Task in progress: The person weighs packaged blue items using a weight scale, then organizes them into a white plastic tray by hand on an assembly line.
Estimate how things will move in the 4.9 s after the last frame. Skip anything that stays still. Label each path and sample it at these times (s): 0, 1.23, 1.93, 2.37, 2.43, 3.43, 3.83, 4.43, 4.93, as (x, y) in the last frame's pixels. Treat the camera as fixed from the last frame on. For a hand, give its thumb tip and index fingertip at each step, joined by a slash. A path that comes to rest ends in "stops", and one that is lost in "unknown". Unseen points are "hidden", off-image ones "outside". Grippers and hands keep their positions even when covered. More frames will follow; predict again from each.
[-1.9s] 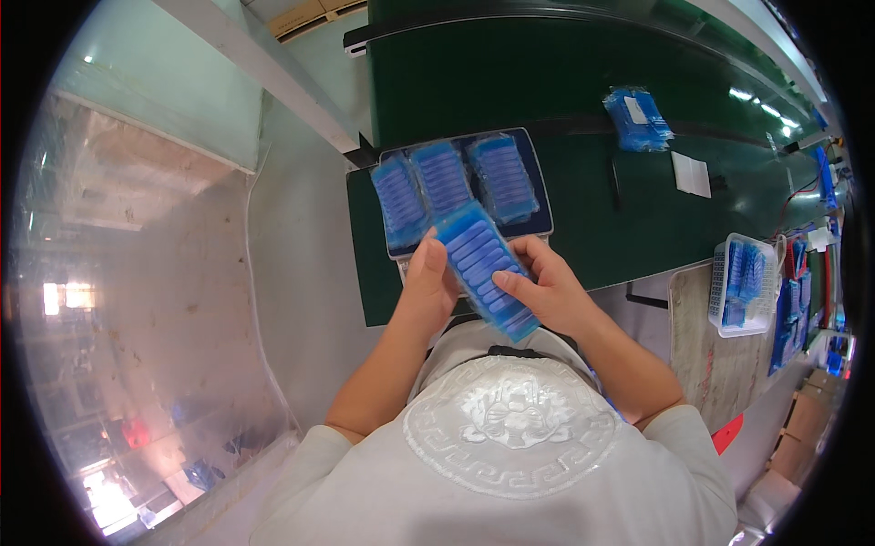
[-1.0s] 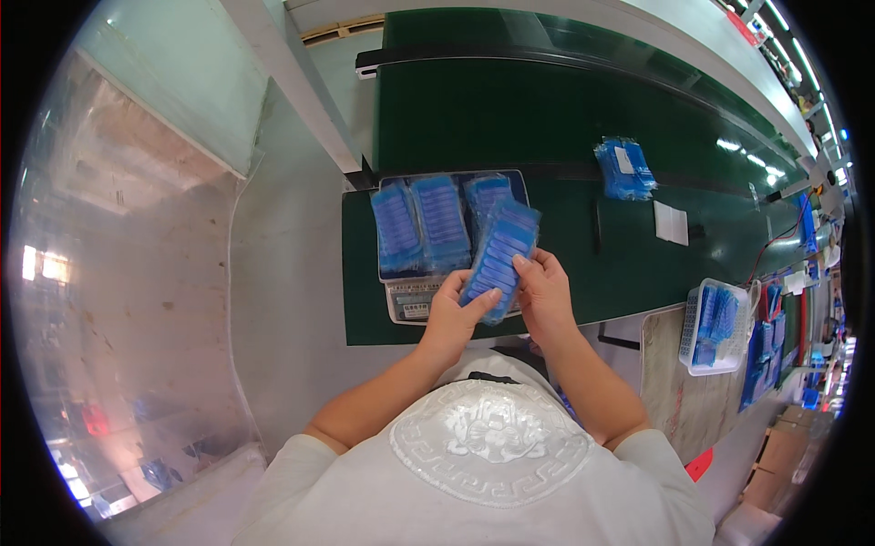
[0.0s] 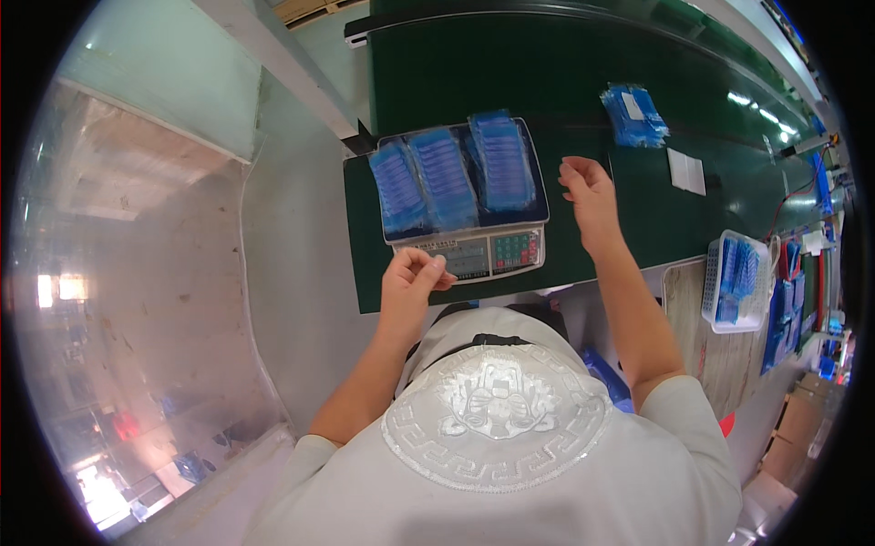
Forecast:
stack of blue packets: hidden (774, 284) (754, 268) (754, 265) (756, 266) (751, 266) (748, 268) (745, 270) (742, 271)
right hand: (565, 168)/(563, 163) (656, 240)/(647, 238) (741, 273)/(753, 267) (724, 264)/(743, 260) (722, 261)/(742, 257) (724, 267)/(745, 262) (722, 270)/(737, 270) (733, 264)/(742, 258) (734, 271)/(734, 262)

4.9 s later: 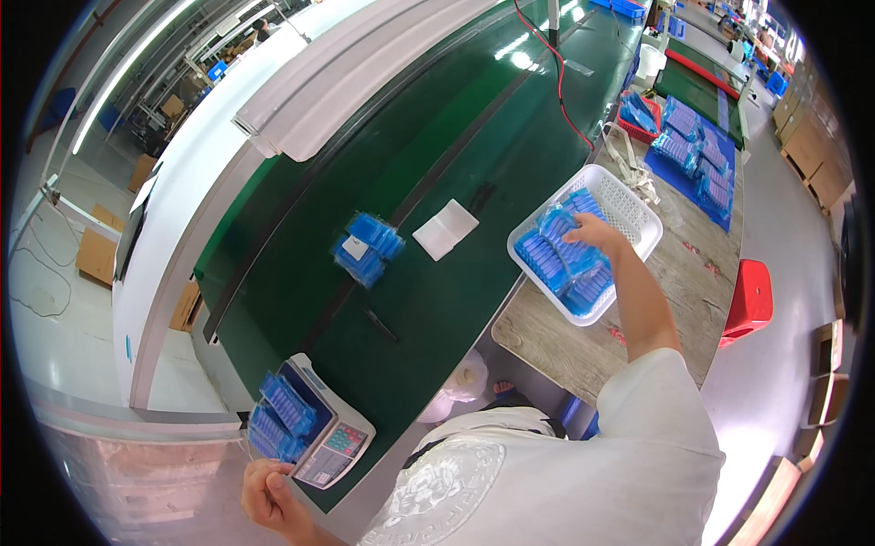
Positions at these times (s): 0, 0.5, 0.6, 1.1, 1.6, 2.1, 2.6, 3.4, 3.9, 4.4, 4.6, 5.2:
stack of blue packets: hidden (593, 214) (596, 213) (447, 298) (332, 412) (316, 437) (305, 453) (297, 467) (297, 469) (294, 471) (298, 466) (301, 467)
left hand: (271, 473)/(279, 476) (273, 470)/(280, 469) (279, 467)/(284, 467) (368, 426)/(349, 389) (334, 423)/(319, 400) (312, 447)/(311, 428) (288, 464)/(309, 438) (290, 473)/(300, 446) (282, 474)/(301, 445) (289, 469)/(297, 452) (299, 467)/(300, 449) (301, 465)/(306, 454)
right hand: (566, 240)/(563, 227) (596, 208)/(586, 209) (601, 205)/(591, 205) (451, 287)/(440, 271) (328, 413)/(324, 381) (309, 433)/(309, 410) (304, 442)/(308, 435) (288, 472)/(295, 431) (305, 489)/(290, 434) (300, 479)/(291, 436) (300, 482)/(291, 441) (309, 467)/(296, 443)

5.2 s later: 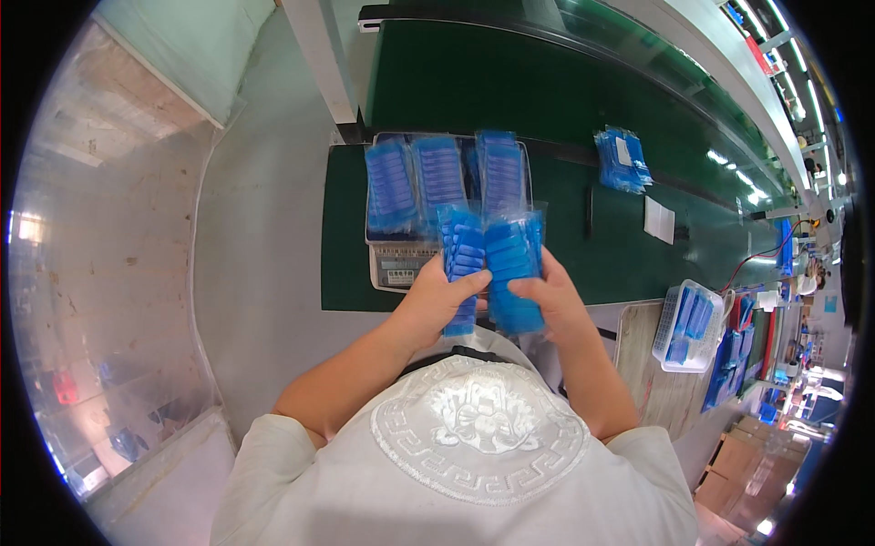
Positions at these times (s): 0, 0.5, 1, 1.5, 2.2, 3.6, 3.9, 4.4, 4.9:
stack of blue packets: (462, 268) (405, 266) (388, 279) (393, 279) (342, 254) (553, 179) (508, 229) (451, 254) (502, 221)
stack of blue packets: (515, 270) (555, 210) (516, 141) (497, 164) (510, 166) stops
left hand: (482, 271)/(486, 260) (423, 262)/(428, 250) (405, 272)/(409, 261) (410, 272)/(416, 260) (341, 242)/(353, 217) (436, 263)/(440, 245) (427, 261)/(422, 236) (436, 266)/(431, 248) (477, 247)/(479, 238)
right hand: (517, 291)/(504, 243) (549, 213)/(549, 173) (501, 172)/(536, 133) (480, 177)/(525, 145) (539, 220)/(543, 202) (568, 183)/(563, 166) (528, 226)/(511, 203) (505, 228)/(487, 211) (524, 198)/(518, 192)

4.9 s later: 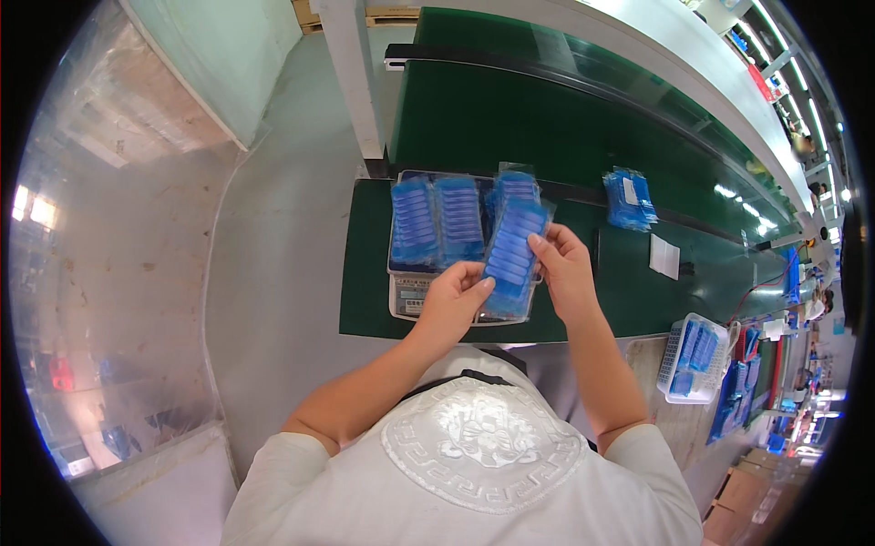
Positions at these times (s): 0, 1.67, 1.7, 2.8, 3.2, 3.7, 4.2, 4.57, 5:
stack of blue packets: (515, 257) (520, 210) (520, 210) (522, 193) (535, 184) (534, 185) (556, 196) (562, 198) (561, 204)
stack of blue packets: (517, 188) (517, 188) (517, 188) (517, 188) (517, 188) (514, 197) (524, 208) (521, 200) (522, 198)
left hand: (492, 280)/(494, 272) (412, 264)/(419, 264) (415, 263)/(422, 262) (425, 288)/(432, 290) (459, 267)/(465, 269) (517, 245)/(527, 219) (517, 230)/(524, 211) (528, 231)/(532, 208) (530, 241)/(530, 217)
right hand: (536, 236)/(530, 231) (567, 309)/(566, 298) (566, 311)/(565, 301) (512, 206)/(537, 187) (529, 202)/(541, 190) (535, 200)/(542, 188) (569, 190)/(560, 182) (578, 189)/(563, 183) (578, 196)/(564, 190)

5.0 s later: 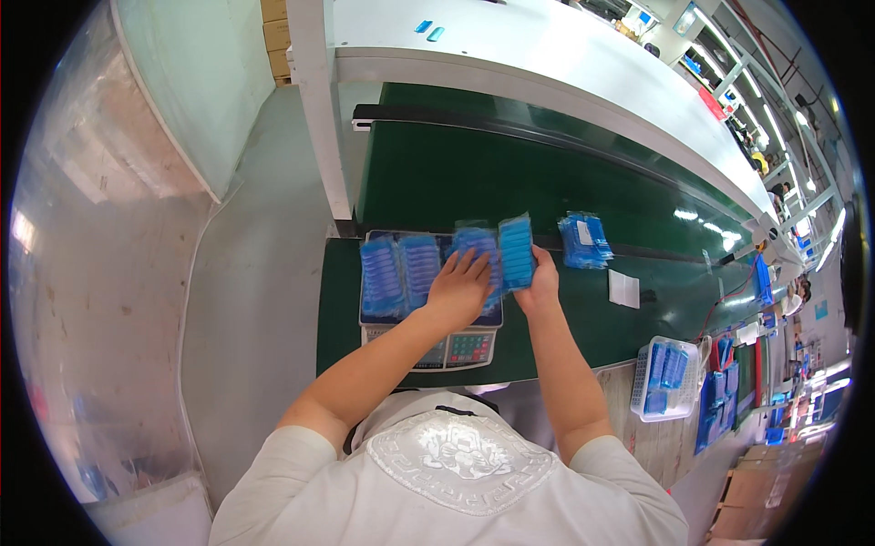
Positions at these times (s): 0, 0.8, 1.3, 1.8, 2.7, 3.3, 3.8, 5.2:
stack of blue packets: (515, 253) (499, 246) (469, 300) (475, 310) (498, 322) (566, 301) (541, 315) hidden
blue plastic packet: hidden hidden hidden hidden (470, 324) (443, 318) (433, 322) (480, 272)
left hand: (490, 289)/(488, 267) (503, 267)/(492, 242) (474, 307)/(465, 276) (473, 316)/(471, 288) (466, 311)/(471, 298) (438, 299)/(440, 291) (441, 313)/(469, 301) (459, 322)/(458, 312)
right hand: (532, 244)/(518, 239) (510, 275)/(504, 246) (481, 321)/(478, 287) (483, 332)/(486, 289) (509, 311)/(500, 300) (567, 300)/(562, 293) (535, 307)/(550, 293) (498, 276)/(492, 274)

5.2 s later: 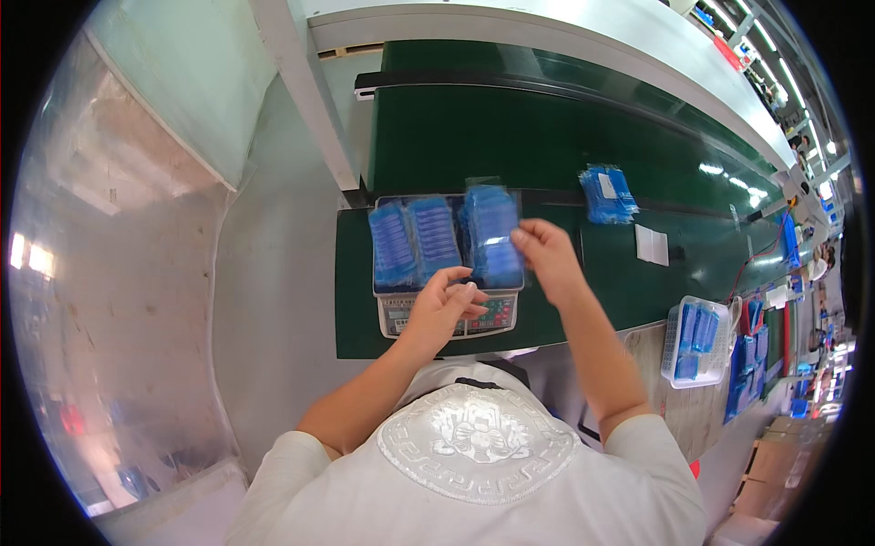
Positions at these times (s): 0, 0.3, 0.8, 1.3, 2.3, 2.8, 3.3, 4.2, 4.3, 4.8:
stack of blue packets: hidden hidden (563, 300) (565, 294) (589, 307) (596, 320) (605, 315) (595, 320) (595, 318) (587, 324)
left hand: (473, 287)/(474, 277) (457, 299)/(466, 298) (360, 274)/(372, 275) (377, 279)/(388, 278) (573, 343)/(558, 324) (596, 324)/(597, 318) (587, 319)/(590, 317) (588, 340)/(586, 315) (583, 341)/(585, 318) (570, 343)/(577, 317)
right hand: (514, 235)/(508, 234) (508, 228)/(517, 214) (570, 281)/(575, 273) (561, 313)/(586, 287) (601, 305)/(604, 298) (617, 326)/(612, 318) (632, 312)/(623, 310) (611, 321)/(602, 312) (612, 318)/(603, 311) (600, 328)/(594, 317)

